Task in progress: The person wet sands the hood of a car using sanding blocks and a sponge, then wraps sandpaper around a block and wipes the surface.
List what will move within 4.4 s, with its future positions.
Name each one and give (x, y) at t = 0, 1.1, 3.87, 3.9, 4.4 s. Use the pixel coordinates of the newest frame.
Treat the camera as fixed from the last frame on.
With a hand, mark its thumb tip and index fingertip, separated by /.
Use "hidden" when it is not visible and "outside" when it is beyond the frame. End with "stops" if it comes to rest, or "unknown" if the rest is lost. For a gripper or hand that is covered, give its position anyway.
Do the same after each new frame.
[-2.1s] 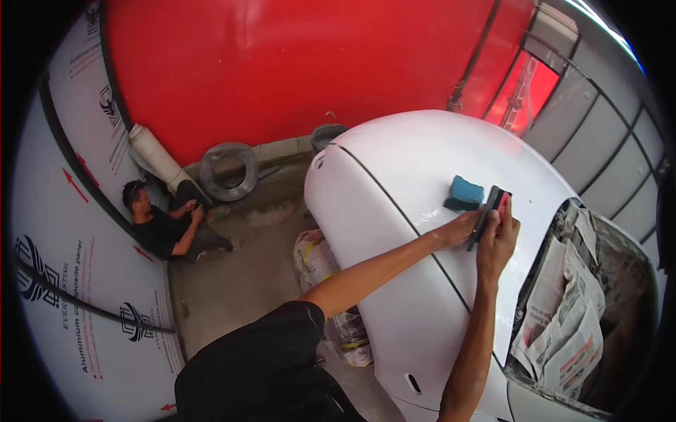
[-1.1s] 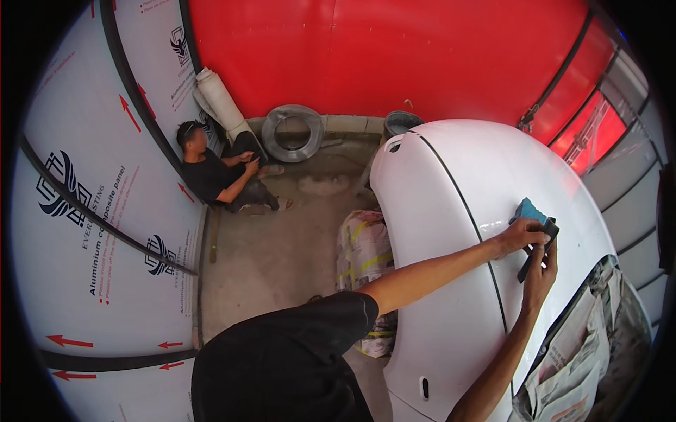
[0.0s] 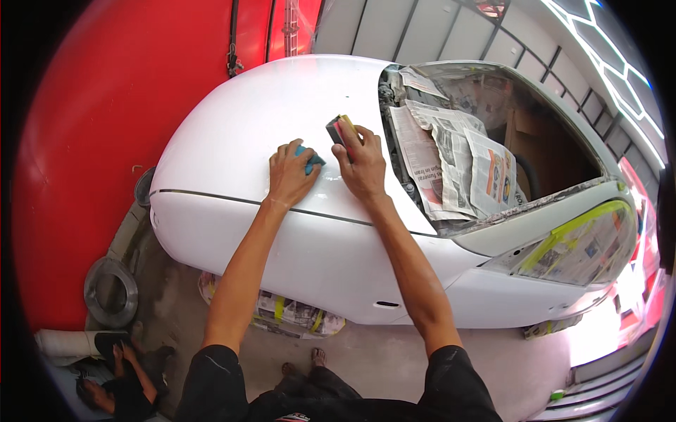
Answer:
blue sponge: (307, 159) (225, 155) (211, 162) (212, 160) (228, 158)
red and yellow sanding block with sandpaper: (342, 132) (402, 213) (279, 169) (297, 177) (364, 160)
left hand: (321, 166)/(314, 154) (241, 156)/(220, 144) (231, 157)/(215, 150) stops
right hand: (338, 146)/(343, 121) (402, 227)/(395, 201) (282, 171)/(286, 153) (300, 183)/(303, 161) (364, 166)/(369, 153)

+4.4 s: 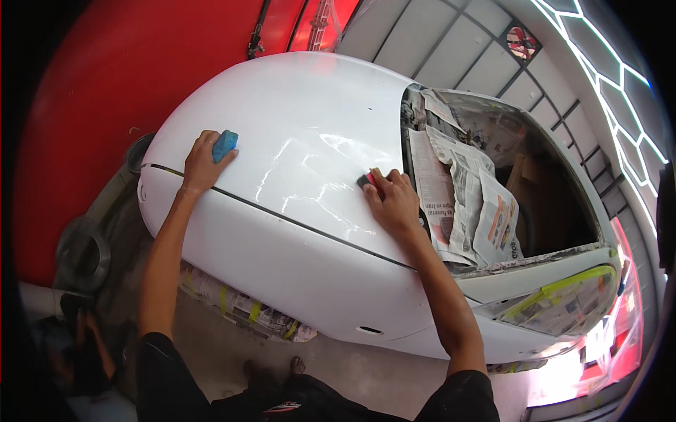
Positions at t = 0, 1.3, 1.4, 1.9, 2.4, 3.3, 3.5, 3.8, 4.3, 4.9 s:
blue sponge: (224, 146) (196, 131) (196, 128) (184, 137) (193, 140) (154, 156) (151, 151) (150, 150) (156, 146) (156, 152)
red and yellow sanding block with sandpaper: (371, 181) (295, 177) (255, 140) (208, 118) (216, 119) (198, 165) (171, 130) (179, 147) (191, 117) (191, 168)
left hand: (229, 147)/(215, 133) (205, 135)/(193, 124) (206, 133)/(188, 119) (195, 139)/(181, 128) (201, 145)/(184, 136) (160, 155)/(148, 146) (158, 151)/(150, 144) (154, 147)/(150, 144) (161, 147)/(152, 142) (160, 151)/(150, 145)
right hand: (370, 189)/(377, 174) (290, 185)/(293, 161) (252, 145)/(255, 132) (204, 122)/(204, 112) (209, 124)/(209, 114) (201, 176)/(196, 155) (169, 137)/(174, 129) (179, 154)/(177, 143) (187, 121)/(192, 113) (189, 174)/(190, 159)

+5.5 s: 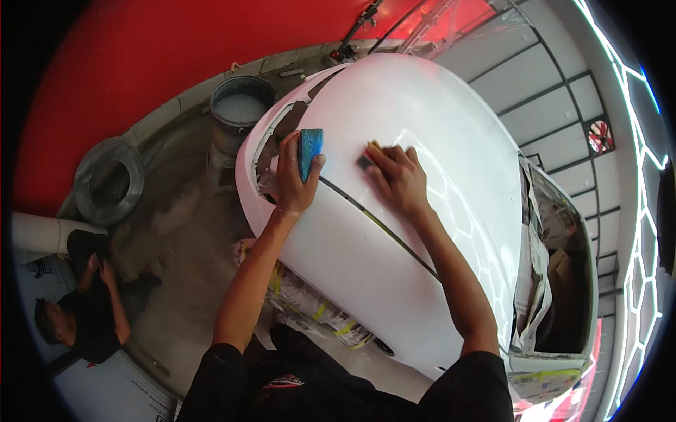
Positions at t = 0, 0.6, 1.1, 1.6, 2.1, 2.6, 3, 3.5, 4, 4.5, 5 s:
blue sponge: (309, 151) (361, 161) (355, 162) (343, 157) (349, 165) (337, 156) (344, 164) (334, 155) (348, 163) stops
red and yellow sanding block with sandpaper: (371, 157) (394, 98) (428, 209) (395, 135) (408, 121) (454, 203) (424, 128) (450, 214) (385, 85) (417, 234) (379, 99)
left hand: (328, 155)/(308, 133) (369, 165)/(353, 137) (367, 168)/(349, 139) (357, 163)/(337, 134) (363, 173)/(343, 140) (353, 162)/(331, 131) (361, 172)/(341, 140) (354, 163)/(331, 133) (363, 170)/(343, 140) stops
right hand: (376, 170)/(375, 151) (390, 103)/(392, 97) (429, 215)/(426, 192) (401, 142)/(399, 130) (410, 127)/(407, 117) (454, 214)/(455, 194) (430, 135)/(426, 124) (451, 224)/(453, 203) (386, 90)/(387, 85) (415, 244)/(414, 216) (377, 100)/(380, 97)

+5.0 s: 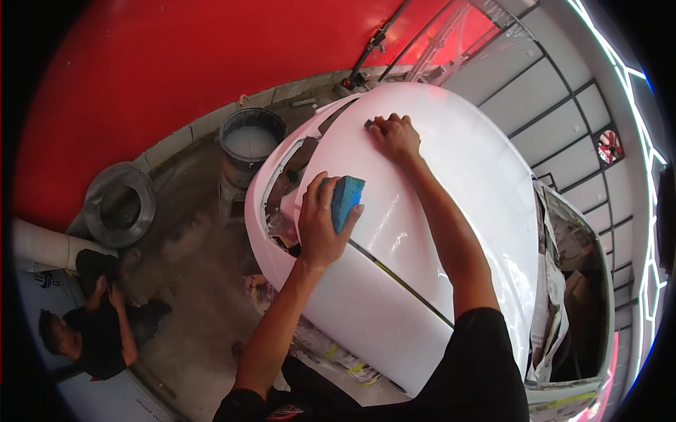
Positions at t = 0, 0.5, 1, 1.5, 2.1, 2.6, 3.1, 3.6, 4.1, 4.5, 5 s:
blue sponge: (346, 200) (334, 203) (328, 193) (295, 192) (291, 208) (267, 206) (327, 209) (313, 193) (310, 200) (295, 179) (466, 264)
red and yellow sanding block with sandpaper: (373, 126) (408, 205) (385, 199) (319, 167) (407, 266) (303, 196) (384, 199) (386, 225) (405, 182) (394, 210) (520, 329)
left hand: (356, 204)/(334, 176) (350, 208)/(327, 179) (341, 197)/(318, 172) (295, 198)/(277, 181) (293, 211)/(273, 198) (259, 206)/(252, 197) (350, 215)/(324, 178) (327, 202)/(308, 174) (324, 206)/(307, 178) (310, 187)/(292, 163) (461, 275)/(474, 244)
right hand: (371, 128)/(374, 123) (414, 217)/(407, 192) (387, 216)/(384, 194) (315, 182)/(315, 171) (403, 281)/(398, 257) (300, 212)/(302, 196) (389, 212)/(383, 192) (386, 242)/(386, 219) (408, 194)/(407, 178) (390, 228)/(396, 208) (516, 332)/(525, 326)

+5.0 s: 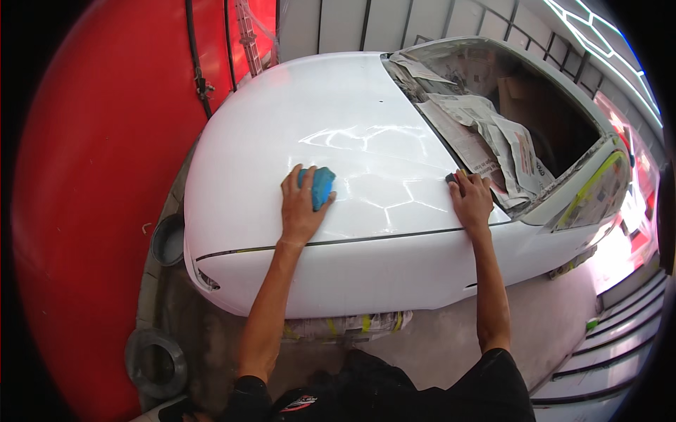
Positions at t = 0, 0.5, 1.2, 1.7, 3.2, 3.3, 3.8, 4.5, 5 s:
blue sponge: (319, 187) (354, 185) (354, 185) (354, 185) (372, 179) (371, 178) (269, 180) (316, 155) (290, 160)
red and yellow sanding block with sandpaper: (456, 178) (462, 177) (250, 266) (184, 212) (205, 223) (206, 224) (214, 223) (221, 232) (217, 194)
left hand: (332, 196)/(314, 168) (346, 195)/(317, 169) (227, 262)/(250, 240) (191, 220)/(186, 202) (214, 226)/(204, 210) (216, 228)/(204, 211) (224, 232)/(211, 208) (225, 244)/(225, 223) (223, 199)/(217, 183)
right hand: (454, 184)/(459, 171) (463, 186)/(465, 166) (267, 234)/(235, 244) (258, 227)/(260, 212) (348, 174)/(369, 155) (348, 173)/(369, 153) (263, 166)/(268, 186) (306, 149)/(318, 160) (279, 157)/(295, 162)

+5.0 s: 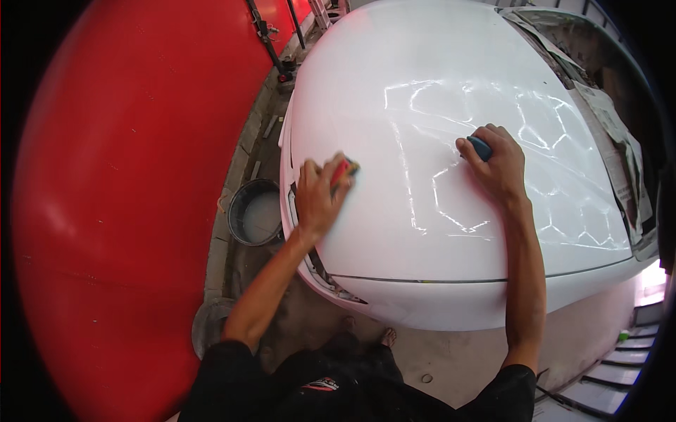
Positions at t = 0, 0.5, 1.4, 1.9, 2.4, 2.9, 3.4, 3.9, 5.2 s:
blue sponge: (480, 148) (458, 137) (479, 145) (456, 140) (459, 146) (493, 128) (509, 121) (580, 152) (584, 160)
red and yellow sanding block with sandpaper: (342, 172) (306, 86) (348, 105) (335, 87) (387, 223) (395, 176) (426, 119) (483, 161) (348, 118)
left hand: (353, 180)/(340, 155) (311, 85)/(299, 79) (356, 106)/(344, 92) (344, 87)/(333, 81) (392, 242)/(394, 206) (402, 191)/(395, 159) (432, 128)/(423, 112) (482, 175)/(493, 149) (359, 126)/(354, 103)
right hand: (460, 139)/(475, 147) (430, 140)/(446, 137) (425, 143)/(437, 129) (417, 145)/(430, 132) (428, 146)/(441, 135) (467, 117)/(477, 116) (481, 107)/(489, 106) (564, 137)/(568, 144) (575, 147)/(577, 148)

